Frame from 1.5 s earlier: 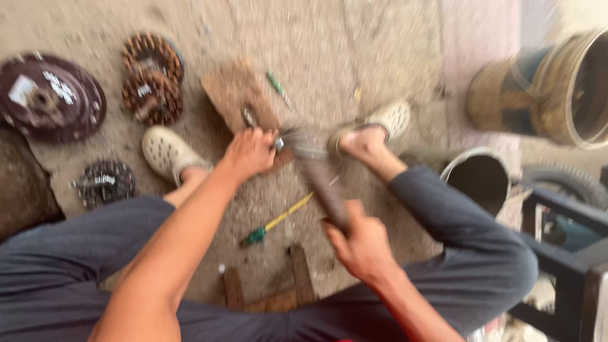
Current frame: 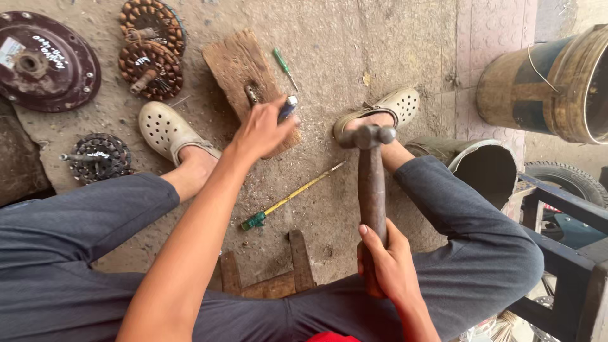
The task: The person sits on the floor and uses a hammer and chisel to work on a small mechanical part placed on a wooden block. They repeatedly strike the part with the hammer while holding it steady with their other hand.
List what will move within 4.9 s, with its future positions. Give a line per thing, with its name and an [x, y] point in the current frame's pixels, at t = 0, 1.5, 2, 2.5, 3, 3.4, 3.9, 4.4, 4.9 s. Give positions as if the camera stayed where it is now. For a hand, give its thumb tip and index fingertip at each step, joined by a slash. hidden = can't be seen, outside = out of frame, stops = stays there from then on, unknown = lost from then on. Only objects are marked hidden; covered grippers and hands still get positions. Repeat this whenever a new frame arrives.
ball-peen hammer with wooden handle: [371, 195] [349, 166] [349, 164] [314, 171] [351, 175] [347, 169] [345, 170] [343, 173] [381, 169]
blue-handled chisel: [284, 111] [284, 117] [284, 123] [270, 109] [255, 94] [233, 90] [287, 104] [290, 116] [296, 115]
small motor stator with shaft and copper windings: [263, 112] [265, 107] [260, 113] [255, 109] [276, 115] [276, 115] [265, 101] [259, 101] [259, 100]
left hand: [291, 120]/[282, 100] [283, 129]/[277, 97] [284, 124]/[277, 92] [276, 132]/[277, 104] [270, 101]/[267, 97] [249, 91]/[247, 99] [286, 108]/[283, 94] [282, 112]/[283, 89] [284, 118]/[285, 93]
right hand: [361, 228]/[361, 235] [343, 213]/[360, 183] [342, 205]/[351, 200] [328, 212]/[339, 199] [348, 188]/[349, 192] [343, 188]/[345, 192] [340, 188]/[344, 192] [347, 191]/[343, 194] [359, 191]/[355, 190]

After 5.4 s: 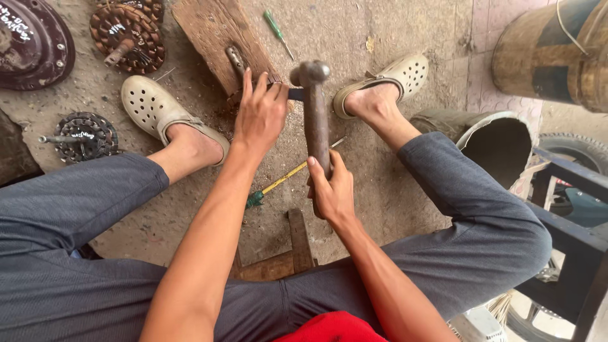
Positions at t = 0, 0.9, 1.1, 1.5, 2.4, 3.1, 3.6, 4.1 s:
ball-peen hammer with wooden handle: [316, 131] [307, 154] stops
blue-handled chisel: [290, 94] [299, 166] [308, 166] [363, 191] [358, 189] [295, 165] [290, 154] [290, 150]
small motor stator with shaft and copper windings: [247, 87] [262, 96] [262, 96] [262, 85] [261, 114] [276, 142] [276, 140] [276, 134]
wooden block: [226, 46] [226, 46] [226, 46] [226, 46] [239, 70] [254, 103] stops
left hand: [278, 95]/[282, 85] [280, 166]/[279, 170] [298, 171]/[298, 169] [258, 96]/[253, 70] [250, 123]/[260, 108] [256, 153]/[265, 123] [270, 163]/[266, 126] [279, 153]/[280, 127]
right hand: [311, 158]/[317, 152] [318, 159]/[315, 150] [315, 160]/[311, 164] [365, 191]/[361, 184] [354, 191]/[355, 183] [297, 177]/[297, 158] [296, 157]/[295, 148] [321, 116]/[326, 119]

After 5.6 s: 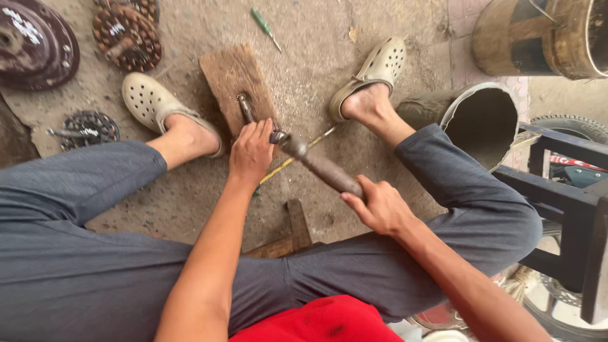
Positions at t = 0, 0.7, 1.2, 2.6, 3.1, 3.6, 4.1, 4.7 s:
ball-peen hammer with wooden handle: [328, 171] [321, 177] [332, 153] [327, 122] [310, 143] stops
blue-handled chisel: [275, 138] [272, 152] [277, 141] [229, 97] [292, 175] [282, 148] [277, 144] [273, 140]
small motor stator with shaft and copper windings: [255, 123] [258, 129] [258, 122] [266, 149] [266, 149] [259, 146] [256, 145] [260, 125]
left hand: [272, 148]/[268, 121] [268, 150]/[270, 125] [273, 144]/[273, 123] [241, 109]/[239, 110] [281, 180]/[281, 168] [246, 160]/[240, 140] [261, 160]/[245, 129] [276, 147]/[264, 114]
right hand: [352, 199]/[364, 195] [346, 205]/[358, 204] [343, 184]/[353, 193] [332, 154]/[344, 151] [296, 183]/[293, 173] [285, 154]/[290, 147] [279, 143]/[283, 144] [285, 156]/[278, 117]

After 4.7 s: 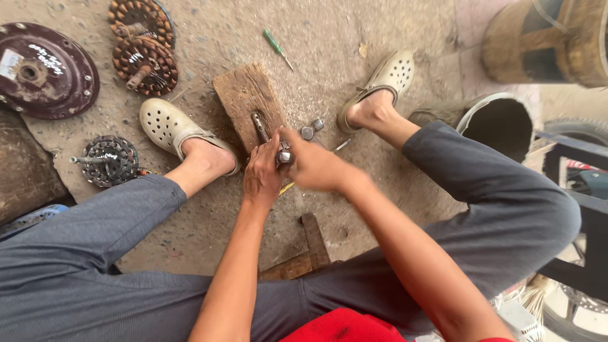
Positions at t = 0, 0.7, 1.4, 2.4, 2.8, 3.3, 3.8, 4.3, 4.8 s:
ball-peen hammer with wooden handle: [321, 147] [328, 144] [338, 169] [364, 191] [338, 197] [342, 187] [340, 177] [369, 172] [345, 116]
blue-handled chisel: [284, 155] [283, 159] [282, 154] [286, 154] [286, 163] [288, 168] [287, 149] [270, 134] [247, 90]
small motor stator with shaft and copper windings: [273, 144] [288, 132] [275, 153] [272, 151] [272, 160] [277, 163] [271, 144] [282, 149] [282, 149]
left hand: [287, 161]/[275, 130] [289, 152]/[279, 129] [291, 154]/[274, 125] [295, 166]/[273, 134] [297, 169]/[273, 138] [296, 164]/[272, 131] [293, 165]/[271, 138] [284, 144]/[266, 139] [259, 96]/[254, 93]
right hand: [297, 170]/[288, 132] [340, 164]/[349, 150] [362, 213]/[369, 178] [366, 228]/[371, 200] [362, 239]/[372, 214] [356, 225]/[364, 197] [346, 221]/[358, 195] [361, 202]/[368, 198] [347, 155]/[363, 141]

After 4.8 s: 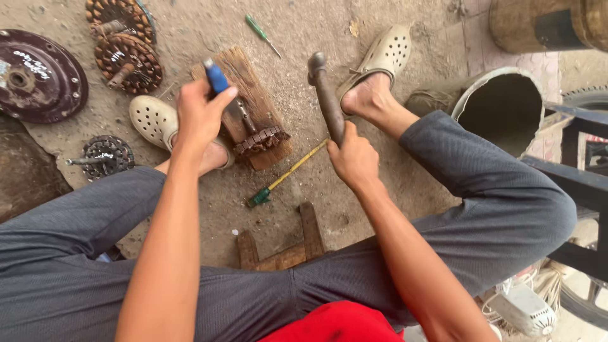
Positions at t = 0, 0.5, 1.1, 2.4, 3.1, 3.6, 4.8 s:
ball-peen hammer with wooden handle: [330, 105] [308, 140] stops
blue-handled chisel: [221, 86] [297, 182] [281, 151] [290, 168] [298, 167] [273, 156] hidden
left hand: [233, 92]/[229, 88] [294, 188]/[292, 185] [257, 148]/[256, 136] [261, 149]/[251, 141] [258, 156]/[252, 135] [256, 158]/[253, 135] [264, 154]/[264, 151]
right hand: [333, 146]/[349, 129] [294, 199]/[290, 180] [285, 160]/[280, 152] [298, 175]/[291, 170] [303, 175]/[300, 164] [284, 169]/[276, 156] [258, 167]/[252, 153]

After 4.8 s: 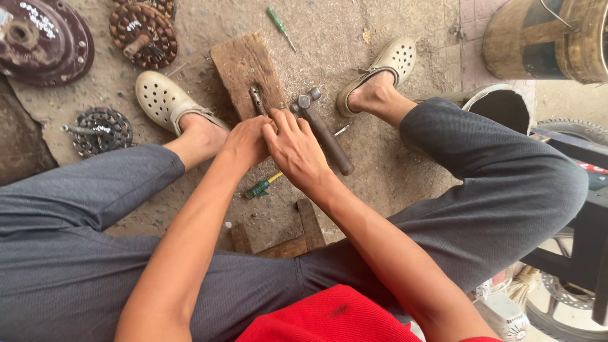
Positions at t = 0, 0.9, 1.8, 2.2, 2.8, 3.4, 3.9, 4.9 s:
ball-peen hammer with wooden handle: [326, 134] [318, 121] [339, 166] [342, 173] [378, 155] [376, 154] [373, 146] [323, 163]
blue-handled chisel: hidden [275, 142] [277, 130] [278, 125] [278, 115] [286, 119] [243, 95] hidden
small motor stator with shaft and copper windings: [266, 116] [281, 110] [270, 105] [277, 116] [274, 108] [266, 117] [271, 115] [272, 112]
left hand: [273, 135]/[272, 132] [271, 138]/[280, 106] [271, 143]/[274, 116] [268, 137]/[279, 112] [279, 139]/[276, 115] [268, 127]/[283, 117] [260, 109]/[250, 102] [267, 127]/[272, 117]
right hand: [275, 140]/[271, 125] [323, 151]/[341, 126] [350, 206]/[362, 195] [345, 204]/[360, 193] [349, 198]/[358, 202] [378, 184]/[372, 198] [376, 176]/[372, 192] [342, 197]/[351, 180]

